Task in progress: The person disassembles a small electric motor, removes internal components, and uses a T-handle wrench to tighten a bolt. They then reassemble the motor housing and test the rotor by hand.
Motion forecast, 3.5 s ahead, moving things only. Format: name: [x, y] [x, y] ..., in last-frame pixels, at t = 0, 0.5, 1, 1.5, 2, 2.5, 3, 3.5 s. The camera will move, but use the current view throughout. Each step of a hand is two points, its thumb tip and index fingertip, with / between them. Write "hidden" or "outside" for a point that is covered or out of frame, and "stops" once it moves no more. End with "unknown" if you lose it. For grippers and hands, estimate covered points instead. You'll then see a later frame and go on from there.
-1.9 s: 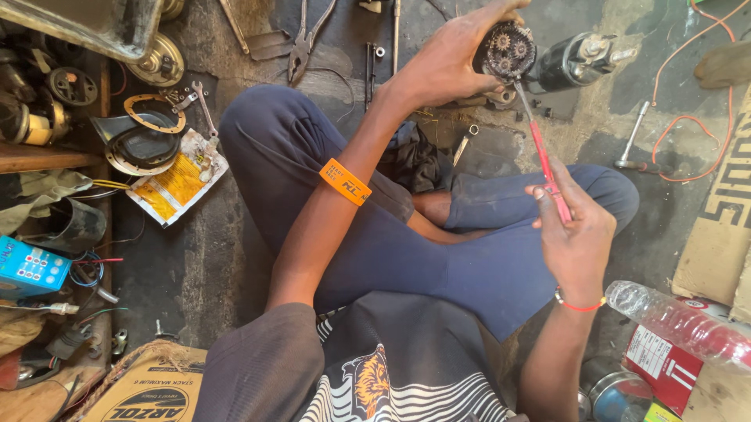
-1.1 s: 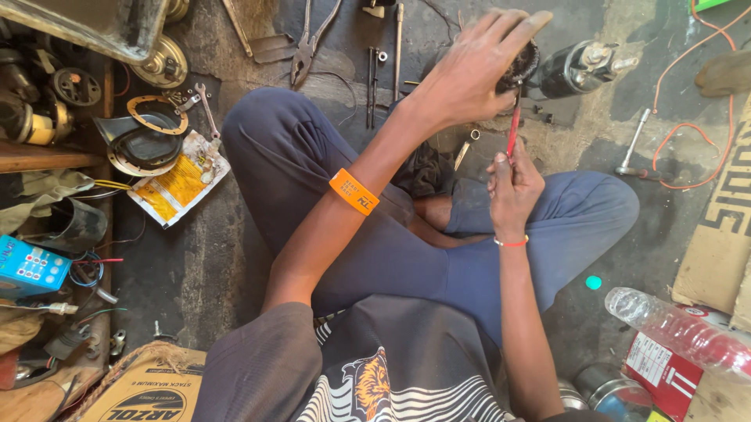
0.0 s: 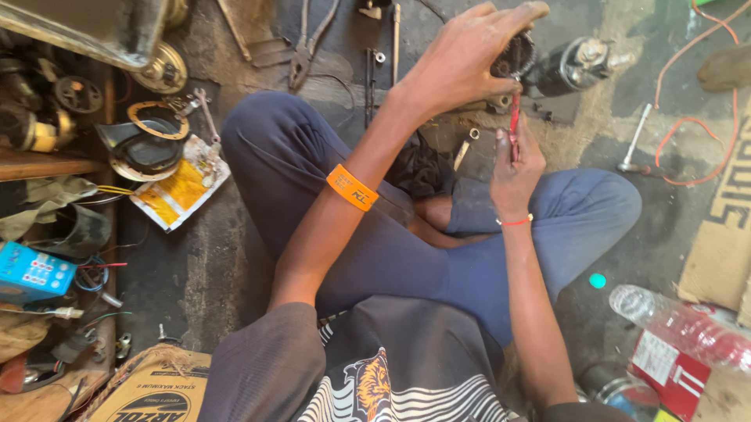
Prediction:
red-handled screwdriver: [514, 121] [512, 121] [535, 135] [484, 153] [432, 168] [389, 101] [386, 119] [403, 119]
starter motor housing: [512, 61] [508, 60] [504, 63] [496, 61] [490, 63] [490, 60] [496, 62] [488, 73]
left hand: [513, 84]/[541, 1] [509, 84]/[534, 6] [508, 89]/[517, 18] [500, 101]/[498, 1] [496, 101]/[498, 21] [486, 108]/[479, 35] [465, 78]/[456, 36] [457, 56]/[441, 21]
right hand: [498, 133]/[514, 108] [499, 128]/[513, 106] [527, 164]/[538, 138] [492, 202]/[498, 160] [439, 184]/[426, 173] [413, 113]/[396, 90] [389, 130]/[389, 108] [388, 137]/[393, 111]

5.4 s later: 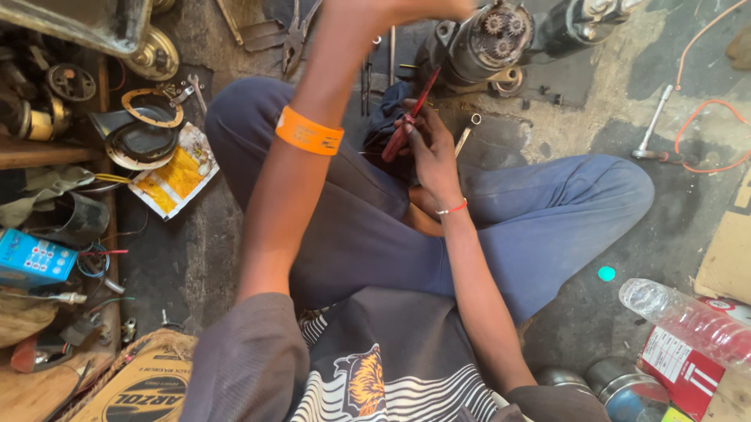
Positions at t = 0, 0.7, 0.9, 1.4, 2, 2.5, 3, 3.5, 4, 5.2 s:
red-handled screwdriver: [417, 108] [389, 132] [400, 113] [406, 111] [309, 71] stops
black ring gear: hidden [525, 40] [541, 156] [515, 139] [489, 121] stops
small planet gear: [501, 48] [501, 48] [501, 48] [501, 48] [501, 48] [514, 60] [529, 74] [546, 89] [526, 113] [519, 122]
left hand: [461, 21]/[442, 11] [489, 113]/[511, 56] [528, 177]/[544, 134] [532, 169]/[562, 131] outside [484, 25]/[485, 2] [488, 27]/[501, 3] [483, 25]/outside unknown
right hand: [407, 127]/[407, 103] [389, 139]/[387, 123] [385, 144]/[385, 126] [388, 149]/[388, 134] [412, 129]/[413, 116] [494, 44]/[508, 46] [507, 47]/[512, 49] [548, 102]/[557, 89] [528, 116]/[532, 102] [504, 37]/[514, 11]

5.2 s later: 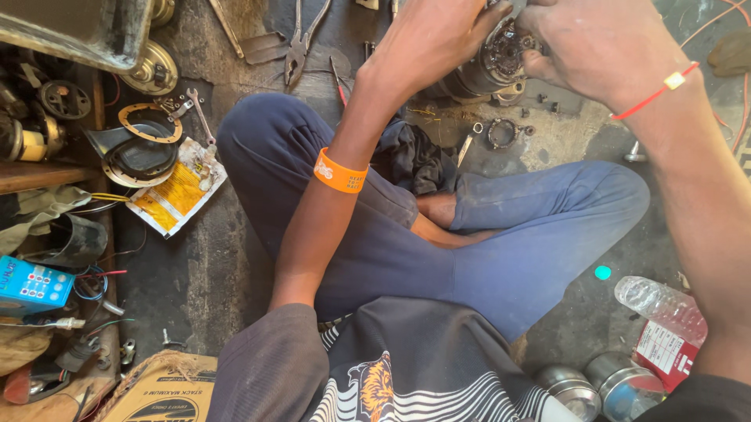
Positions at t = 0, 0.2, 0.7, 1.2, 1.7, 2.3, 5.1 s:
small planet gear: hidden hidden hidden [556, 56] [557, 99] [558, 126] [550, 116]
small planet gear: hidden hidden hidden hidden [559, 162] [551, 121] [541, 115]
right hand: [527, 55]/[537, 30] [526, 56]/[535, 26] [524, 58]/[543, 28] [563, 83]/[577, 70] [562, 124]/[570, 118] [559, 126]/[563, 117] [520, 141]/[520, 128]

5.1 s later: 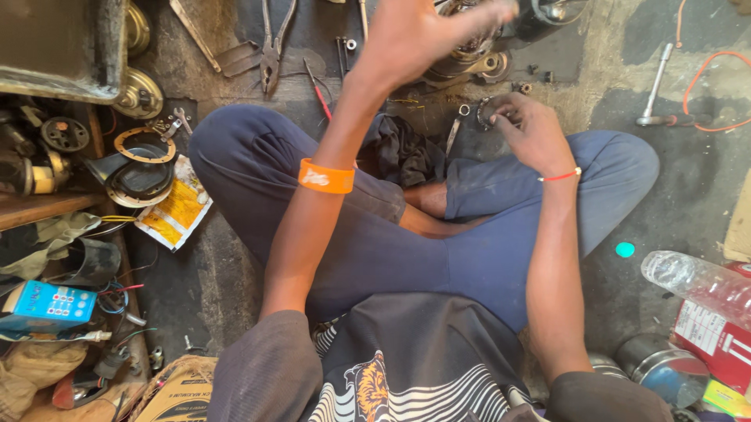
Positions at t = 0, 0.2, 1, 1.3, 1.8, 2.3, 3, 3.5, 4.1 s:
starter motor housing: [466, 53] [466, 53] [466, 53] [466, 53] [466, 53] [466, 53] [466, 53] [466, 53] [452, 32]
dark cloth rag: [401, 150] [401, 150] [438, 138] [421, 126] [438, 152] [437, 136] [450, 139] [448, 133] [395, 154]
right hand: [496, 118]/[495, 105] [483, 124]/[482, 110] [452, 129]/[444, 98] [448, 129]/[450, 99] [457, 122]/[451, 114] [446, 123]/[432, 117] [463, 112]/[446, 107] [444, 112]/[451, 106] [402, 159]/[398, 129]

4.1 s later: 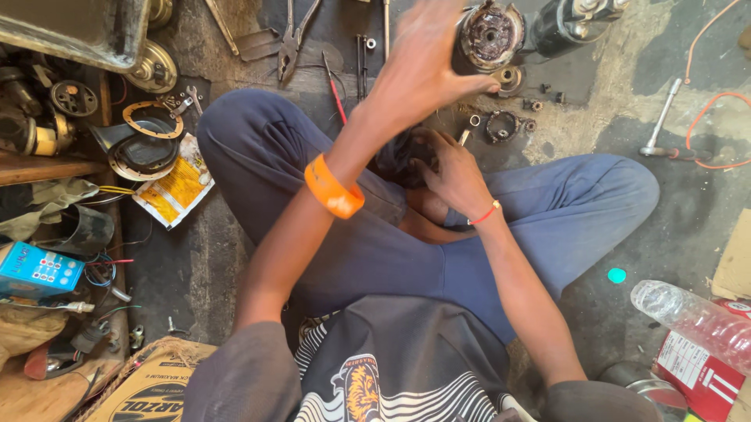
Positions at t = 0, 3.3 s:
starter motor housing: [485, 45] [505, 47]
dark cloth rag: [407, 158] [418, 143]
T-handle socket wrench: [386, 35] [381, 13]
left hand: [493, 80]/outside outside
right hand: [417, 164]/[416, 134] [370, 63]/[376, 43]

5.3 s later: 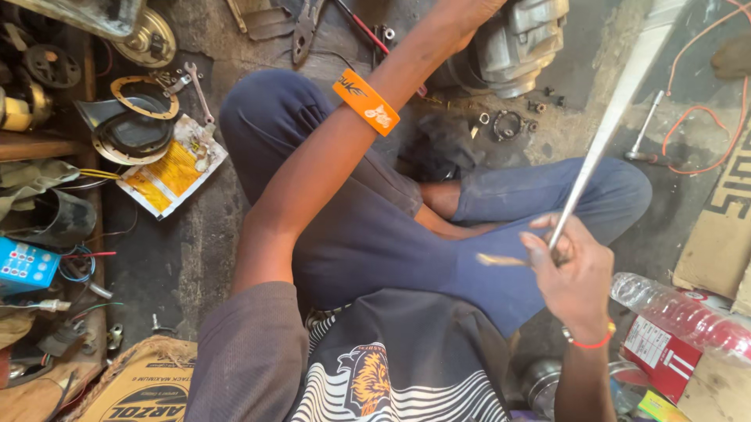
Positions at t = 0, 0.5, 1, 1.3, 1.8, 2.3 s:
T-handle socket wrench: [601, 141] [602, 151] [563, 136] stops
right hand: [535, 242]/[538, 228] [644, 248]/[604, 255] [575, 204]/[569, 221] [580, 207]/[574, 226] [584, 209]/[581, 228] [582, 215]/[576, 232]

